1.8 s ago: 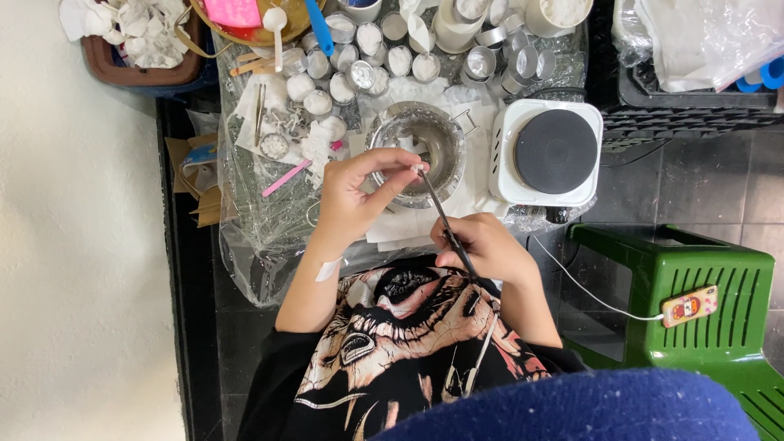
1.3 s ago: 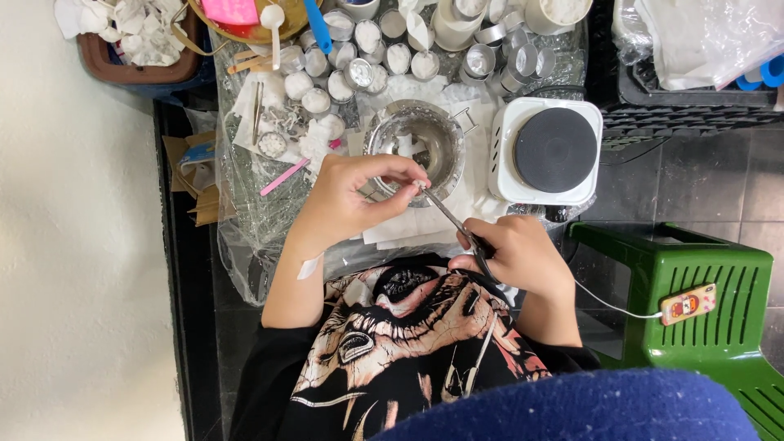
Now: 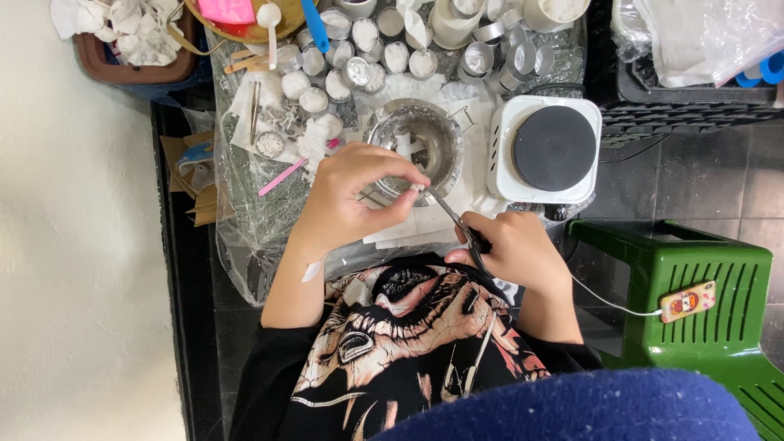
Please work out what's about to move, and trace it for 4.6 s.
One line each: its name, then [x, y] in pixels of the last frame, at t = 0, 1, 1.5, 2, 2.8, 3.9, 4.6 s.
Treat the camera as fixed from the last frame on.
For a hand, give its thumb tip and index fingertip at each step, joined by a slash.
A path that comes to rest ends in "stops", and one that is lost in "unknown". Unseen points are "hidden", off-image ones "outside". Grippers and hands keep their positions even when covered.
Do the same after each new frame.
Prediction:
black-handled scissors: [462, 225] [464, 224] [465, 225] [466, 228] [457, 208] [453, 202] [442, 208]
small wick tab with white paper: [419, 187] [419, 165] [422, 179] [421, 184] [407, 170] hidden hidden
large jagged white paper piece: [314, 140] [314, 140] [314, 140] [314, 140] [314, 140] [319, 147] [374, 165]
left hand: [412, 189]/[416, 176] [417, 172]/[414, 161] [418, 187]/[421, 174] [419, 191]/[420, 180] [410, 178]/[397, 168] [323, 167]/[307, 146] [379, 174]/[372, 152]
right hand: [446, 258]/[465, 234] [450, 258]/[471, 236] [455, 264]/[475, 243] [456, 261]/[472, 241] [443, 239]/[470, 222] [438, 233]/[466, 224] [425, 241]/[421, 224]

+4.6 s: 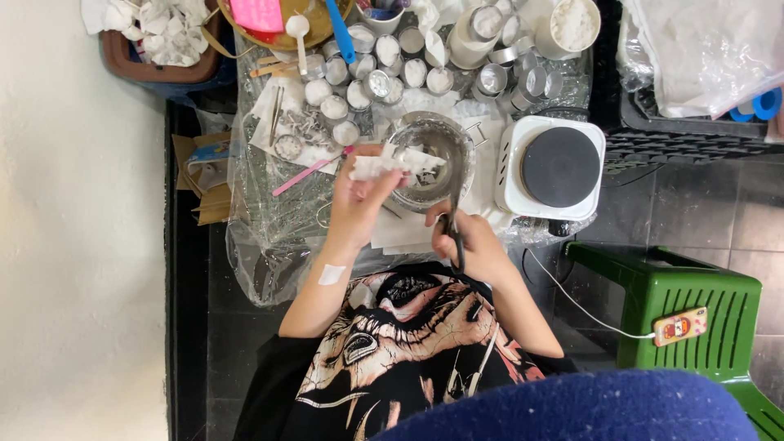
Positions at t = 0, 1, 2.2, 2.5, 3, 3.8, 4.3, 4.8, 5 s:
black-handled scissors: [453, 211] [446, 214] [453, 211] [452, 217] [449, 225] stops
large jagged white paper piece: [394, 163] [422, 173] [410, 157] [405, 145] [402, 144] [390, 140] [409, 155] [416, 160] [418, 160]
left hand: [395, 175]/[389, 153] [426, 182]/[426, 167] [418, 174]/[420, 164] [412, 164]/[413, 154] [408, 162]/[409, 144] [399, 157]/[399, 135] [417, 175]/[416, 157] [433, 189]/[427, 162] [435, 190]/[427, 162]
right hand: [437, 240]/[431, 226] [438, 254]/[418, 234] [446, 247]/[438, 237] [446, 261]/[444, 249] [443, 263]/[446, 256] [440, 272]/[445, 257] [440, 269]/[439, 252] stops

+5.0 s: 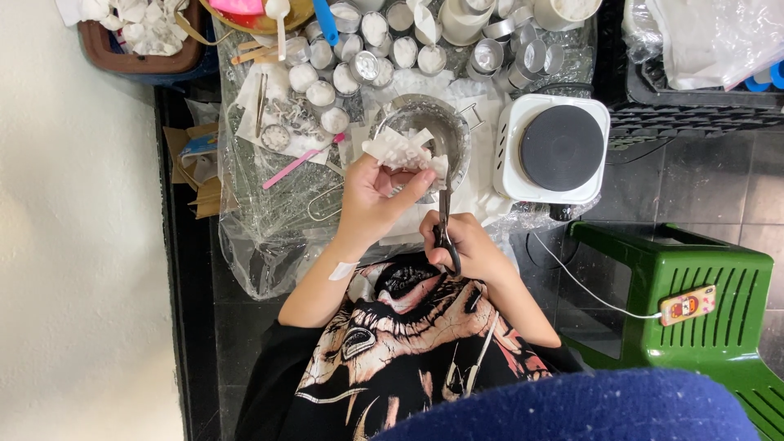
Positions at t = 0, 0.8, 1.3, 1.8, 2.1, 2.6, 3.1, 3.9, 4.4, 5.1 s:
black-handled scissors: [445, 220] [442, 221] [445, 224] [449, 230] [453, 227] [495, 170] [502, 177] [498, 190] [493, 158] [499, 159]
small wick tab with white paper: hidden hidden hidden hidden hidden hidden hidden hidden [440, 161] [462, 163]
right hand: [432, 259]/[434, 241] [431, 266]/[438, 249] [434, 268]/[445, 252] [446, 273]/[451, 255] [446, 269]/[455, 252] [446, 183]/[452, 166] [444, 176]/[457, 173] [447, 175]/[460, 171] [460, 168]/[454, 164] [466, 166]/[462, 163]

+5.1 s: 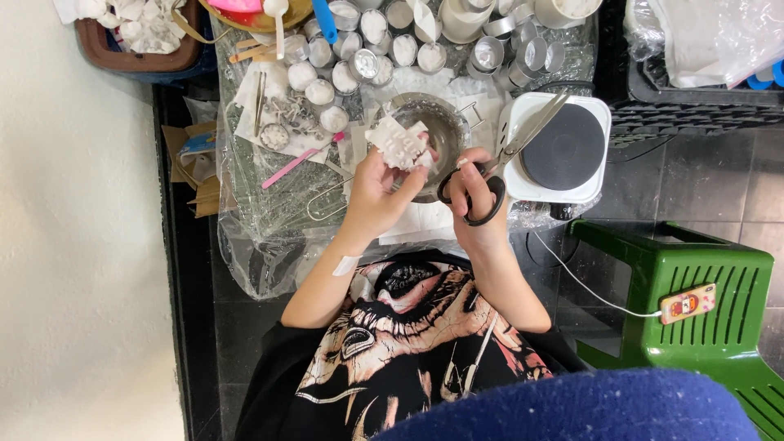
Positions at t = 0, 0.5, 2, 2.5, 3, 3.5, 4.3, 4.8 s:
black-handled scissors: [500, 159] [499, 159] [431, 208] [435, 208] [438, 195] stops
large jagged white paper piece: [401, 143] [332, 130] [341, 127] stops
small wick tab with white paper: [463, 163] [456, 165] [431, 165] [433, 166] [398, 144] [272, 127] hidden hidden
small jagged white paper piece: hidden hidden hidden hidden hidden hidden [317, 143] [338, 165]
left hand: [424, 171]/[418, 139] [343, 148]/[334, 143] [428, 171]/[425, 155] [431, 174]/[424, 158] [397, 156]/[390, 140] [274, 135]/[268, 124] [335, 142]/[324, 128] [348, 181]/[336, 161]
right hand: [467, 166]/[463, 163] [458, 166]/[458, 165] [429, 247]/[417, 232] [430, 244]/[422, 230] [433, 226]/[424, 223] [430, 202]/[424, 215] stops

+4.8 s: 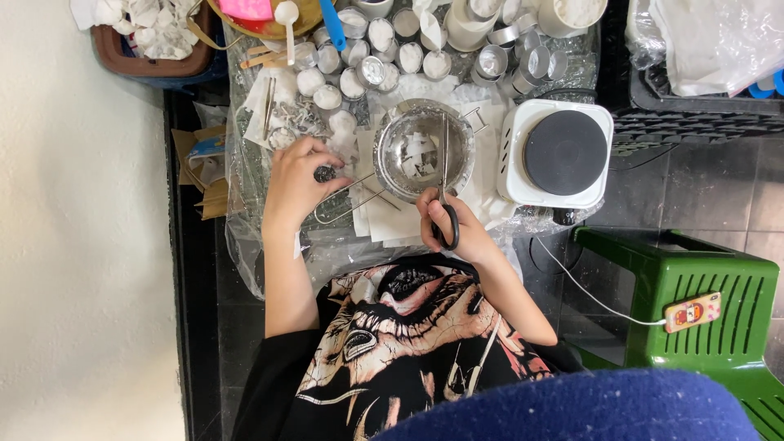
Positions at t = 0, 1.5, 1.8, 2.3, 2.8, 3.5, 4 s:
black-handled scissors: [442, 196] [429, 217] [429, 217] [433, 221] stops
small jagged white paper piece: [339, 170] [423, 156] [419, 151] [426, 155] [425, 155] [431, 162] [428, 163]
left hand: [350, 186]/[338, 166] [411, 162]/[400, 131] [407, 162]/[403, 139] [414, 170]/[408, 150] [415, 174]/[404, 155] [425, 181]/[409, 170] [424, 181]/[407, 169]
right hand: [431, 203]/[426, 217] [424, 253]/[416, 241] [428, 258]/[415, 244] [429, 260]/[418, 248] [424, 260]/[423, 250] [423, 259]/[425, 247] [414, 260]/[424, 244]

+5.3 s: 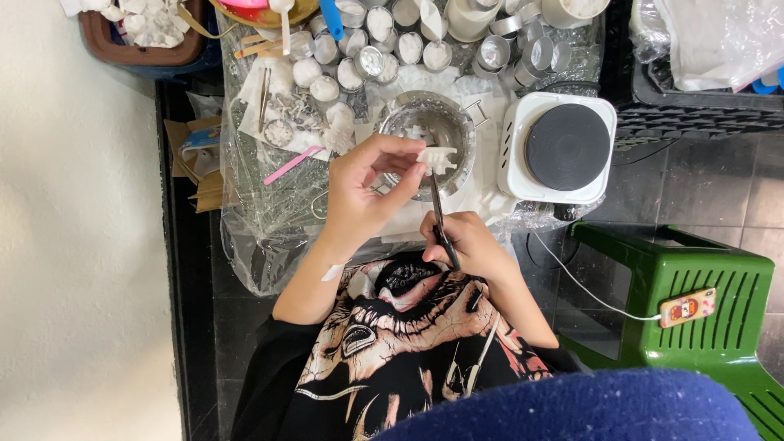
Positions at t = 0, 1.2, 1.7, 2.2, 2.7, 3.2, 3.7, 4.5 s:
black-handled scissors: [439, 218] [442, 220] [446, 233] [451, 227] [450, 220] [450, 226] [449, 231] [443, 232]
small jagged white paper piece: [437, 159] [437, 163] [415, 186] [424, 180] [432, 174] [428, 185] [419, 191] [406, 198]
left hand: [422, 170]/[418, 148] [421, 170]/[442, 147] [406, 198]/[434, 186] [407, 179]/[420, 147] [416, 176]/[416, 142] [411, 186]/[418, 157] [404, 194]/[415, 172] [389, 202]/[403, 185]
right hand: [421, 259]/[434, 239] [428, 257]/[443, 241] [446, 279]/[458, 262] [450, 267]/[461, 255] [444, 263]/[454, 251] [455, 271]/[460, 256] [457, 279]/[467, 261] [455, 271]/[465, 259]

